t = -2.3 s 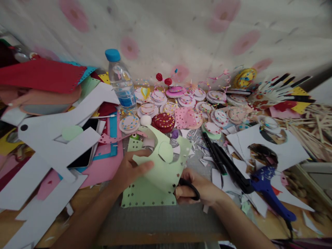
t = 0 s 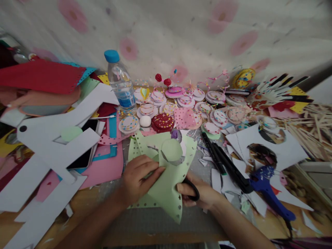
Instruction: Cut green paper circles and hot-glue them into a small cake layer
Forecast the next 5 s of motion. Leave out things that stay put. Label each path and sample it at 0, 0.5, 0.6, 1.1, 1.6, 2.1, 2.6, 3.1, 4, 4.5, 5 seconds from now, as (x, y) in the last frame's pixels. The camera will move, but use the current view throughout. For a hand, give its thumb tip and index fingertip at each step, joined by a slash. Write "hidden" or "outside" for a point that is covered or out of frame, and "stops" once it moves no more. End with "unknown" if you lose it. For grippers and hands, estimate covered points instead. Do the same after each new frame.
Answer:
green perforated paper sheet: (163, 183) (164, 183) (164, 183) (154, 182) (153, 181) (155, 181) (156, 183) (157, 183) (158, 183) (159, 183) (155, 182)
black-handled scissors: (187, 187) (187, 186) (187, 186) (177, 184) (178, 186) (179, 185) stops
green paper circle: (172, 150) (166, 148) (164, 148) (164, 150) (163, 152) (165, 154) (165, 149) (167, 152) (168, 152) (167, 152) (164, 153)
left hand: (161, 167)/(162, 172) (162, 167)/(162, 172) (161, 167)/(163, 172) (146, 152)/(147, 160) (148, 149)/(146, 162) (153, 157)/(149, 155) (158, 159)/(151, 158) (158, 159)/(150, 158) (160, 162)/(150, 162) (162, 162)/(153, 159) (153, 156)/(152, 160)
right hand: (177, 189)/(169, 190) (176, 189)/(168, 190) (177, 189)/(169, 192) (168, 192)/(168, 195) (168, 193)/(164, 194) (169, 190)/(166, 193) (171, 188)/(167, 192) stops

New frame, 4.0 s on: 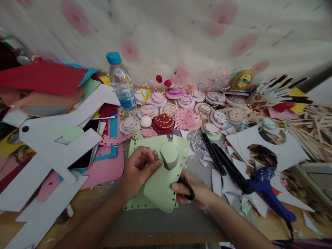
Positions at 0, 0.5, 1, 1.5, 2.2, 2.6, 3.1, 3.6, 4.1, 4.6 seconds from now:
left hand: (161, 162)/(151, 162) (163, 162)/(154, 159) (154, 157)/(153, 160) (150, 151)/(150, 159) (149, 152)/(149, 160) (152, 155)/(152, 166) (153, 156)/(152, 165) (158, 161)/(155, 172) (153, 156)/(154, 166) (154, 159)/(154, 170)
right hand: (173, 187)/(169, 192) (173, 188)/(168, 192) (172, 189)/(169, 196) (172, 190)/(167, 193) (171, 190)/(171, 196) (172, 188)/(167, 191) (172, 187)/(172, 194) stops

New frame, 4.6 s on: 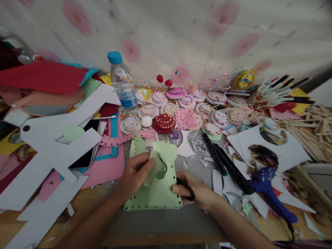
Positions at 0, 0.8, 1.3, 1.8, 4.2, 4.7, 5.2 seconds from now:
green perforated paper sheet: (158, 185) (159, 186) (157, 186) (156, 185) hidden hidden outside
black-handled scissors: (183, 185) (184, 185) (182, 187) (181, 187) (190, 199) (182, 171) (175, 171)
right hand: (173, 190)/(174, 194) (175, 190)/(175, 196) (173, 193)/(172, 197) (173, 192)/(173, 197) (182, 178)/(184, 173) (190, 170)/(187, 166) (186, 164)/(183, 157)

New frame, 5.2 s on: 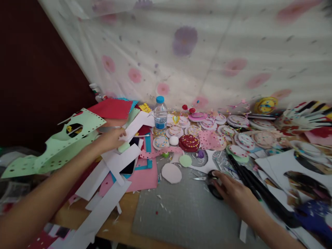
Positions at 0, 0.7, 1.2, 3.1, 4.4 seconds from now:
black-handled scissors: (209, 179) (220, 183) stops
green paper circle: (185, 160) (190, 158) (207, 201) (202, 213) hidden
green and white disc: (123, 147) (120, 147) (199, 212) (197, 215) (197, 215)
white cut-out foam sheet: (116, 155) (116, 155) (116, 155) hidden (108, 147)
right hand: (215, 180)/(211, 174) (190, 166)/(188, 166) (220, 211)/(207, 196) (211, 223)/(199, 211) (131, 170)/(137, 161)

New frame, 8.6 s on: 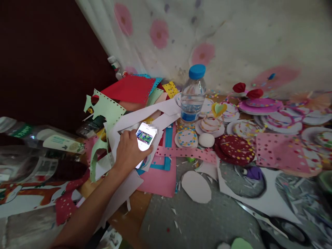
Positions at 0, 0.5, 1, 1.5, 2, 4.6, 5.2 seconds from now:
green paper circle: (241, 244) (241, 244) (241, 244) outside outside hidden outside
green and white disc: (224, 246) (224, 246) (224, 246) (222, 243) (231, 236) hidden outside
smartphone: (144, 141) (144, 140) (144, 141) (145, 155) stops
left hand: (149, 146)/(137, 133) (149, 144)/(138, 135) (153, 145)/(135, 132) outside outside unknown

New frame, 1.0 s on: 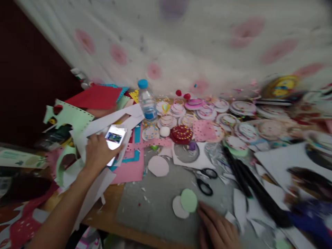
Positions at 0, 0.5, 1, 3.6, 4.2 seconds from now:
green paper circle: (189, 201) (190, 199) (216, 207) hidden (192, 203)
green and white disc: (180, 207) (180, 202) (184, 195) hidden (191, 206)
blue hot glue gun: (314, 217) (314, 217) (314, 217) outside outside
smartphone: (114, 141) (113, 149) stops
left hand: (122, 144)/(105, 135) (176, 211)/(176, 203) (180, 208)/(187, 201) unknown

